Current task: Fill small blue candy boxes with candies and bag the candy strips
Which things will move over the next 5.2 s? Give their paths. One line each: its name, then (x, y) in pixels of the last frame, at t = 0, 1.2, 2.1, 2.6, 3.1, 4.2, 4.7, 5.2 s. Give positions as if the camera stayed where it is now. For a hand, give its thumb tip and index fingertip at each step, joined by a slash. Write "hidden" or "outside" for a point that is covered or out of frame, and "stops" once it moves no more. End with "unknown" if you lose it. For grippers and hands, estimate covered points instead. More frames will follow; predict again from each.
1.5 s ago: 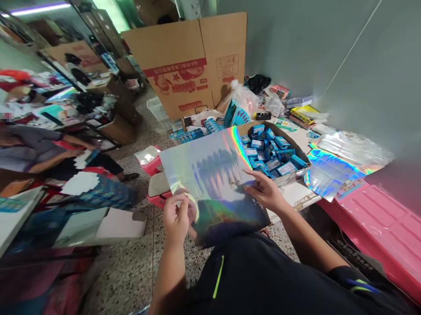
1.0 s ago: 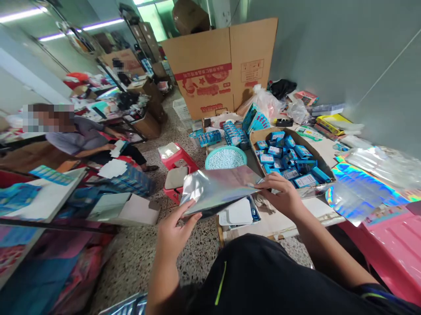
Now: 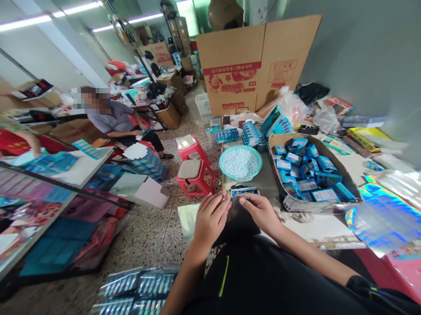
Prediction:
holographic sticker sheet: (227, 222) (232, 219) (221, 225) (210, 189) (231, 220) (198, 210) (220, 191) (242, 163)
small holographic sticker strip: hidden hidden hidden hidden hidden hidden (241, 202) (258, 200)
left hand: (226, 206)/(232, 197) (230, 209)/(235, 199) (202, 214)/(191, 198) (204, 232)/(187, 203) (193, 224)/(197, 218) (160, 215)/(171, 215) (205, 175)/(207, 175) (230, 152)/(228, 150)
right hand: (239, 200)/(232, 198) (246, 198)/(240, 204) (234, 197)/(230, 202) (198, 234)/(183, 222) (204, 220)/(194, 211) (184, 254)/(188, 247) (246, 209)/(251, 211) (256, 201)/(262, 208)

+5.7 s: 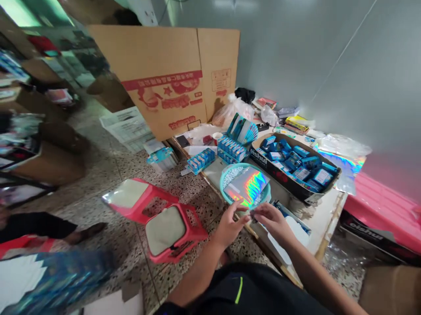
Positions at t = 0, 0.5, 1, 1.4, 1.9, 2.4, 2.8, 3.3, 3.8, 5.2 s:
small holographic sticker strip: (249, 213) (184, 234) (146, 218) (163, 190) (203, 176) (207, 168) (209, 151) (213, 152) (213, 153) hidden
left hand: (248, 215)/(244, 202) (189, 232)/(187, 231) (148, 217)/(149, 216) (164, 196)/(163, 192) (202, 173)/(201, 173) (206, 161)/(204, 163) (207, 147)/(207, 150) (213, 149)/(213, 150) (212, 151)/(212, 148) (233, 174)/(235, 174)
right hand: (255, 216)/(257, 214) (200, 223)/(201, 210) (141, 224)/(149, 217) (160, 201)/(167, 195) (205, 180)/(204, 175) (208, 168)/(208, 173) (210, 153)/(209, 156) (217, 152)/(218, 154) (216, 152)/(216, 155) (234, 191)/(236, 193)

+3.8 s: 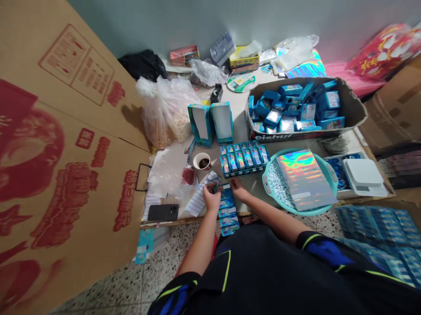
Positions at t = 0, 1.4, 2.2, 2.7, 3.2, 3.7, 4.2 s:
holographic sticker sheet: (305, 179) (298, 173) (324, 196) (308, 201) (306, 197) (297, 184) (312, 178)
small holographic sticker strip: hidden hidden hidden hidden hidden (286, 192) (245, 199)
left hand: (221, 186)/(217, 183) (291, 186)/(286, 182) (347, 195)/(322, 184) (316, 193)/(312, 185) (304, 193)/(317, 187) (283, 196)/(280, 196) (240, 199)/(234, 199)
right hand: (227, 181)/(228, 183) (323, 203)/(319, 200) (352, 195)/(339, 189) (328, 194)/(317, 192) (329, 190)/(315, 190) (324, 172)/(311, 171) (284, 172)/(276, 164)

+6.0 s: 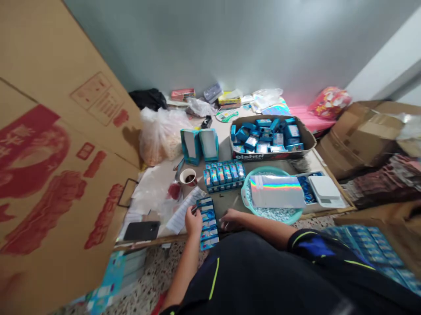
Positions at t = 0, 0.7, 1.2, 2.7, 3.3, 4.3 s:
left hand: (198, 208)/(196, 206) (208, 222)/(212, 221) (205, 237)/(210, 236) (204, 230)/(207, 228) (204, 229)/(208, 226) (206, 233)/(210, 232)
right hand: (214, 213)/(219, 216) (252, 180)/(251, 177) (254, 184)/(251, 185) (253, 190)/(252, 187) (254, 193)/(255, 194) (270, 181)/(263, 188)

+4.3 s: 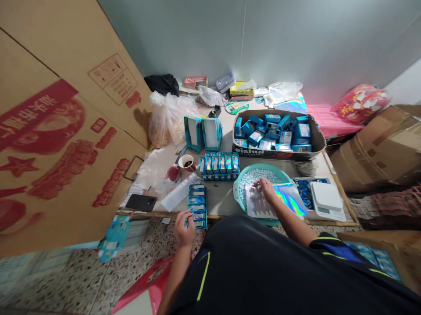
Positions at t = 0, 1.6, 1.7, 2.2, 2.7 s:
left hand: (189, 215)/(193, 215) (193, 198)/(196, 202) (194, 198)/(196, 199) (194, 199)/(197, 196) (196, 197)/(201, 203)
right hand: (261, 178)/(255, 185) (203, 200)/(199, 196) (205, 199)/(201, 195) (199, 199)/(205, 198) (195, 198)/(204, 199)

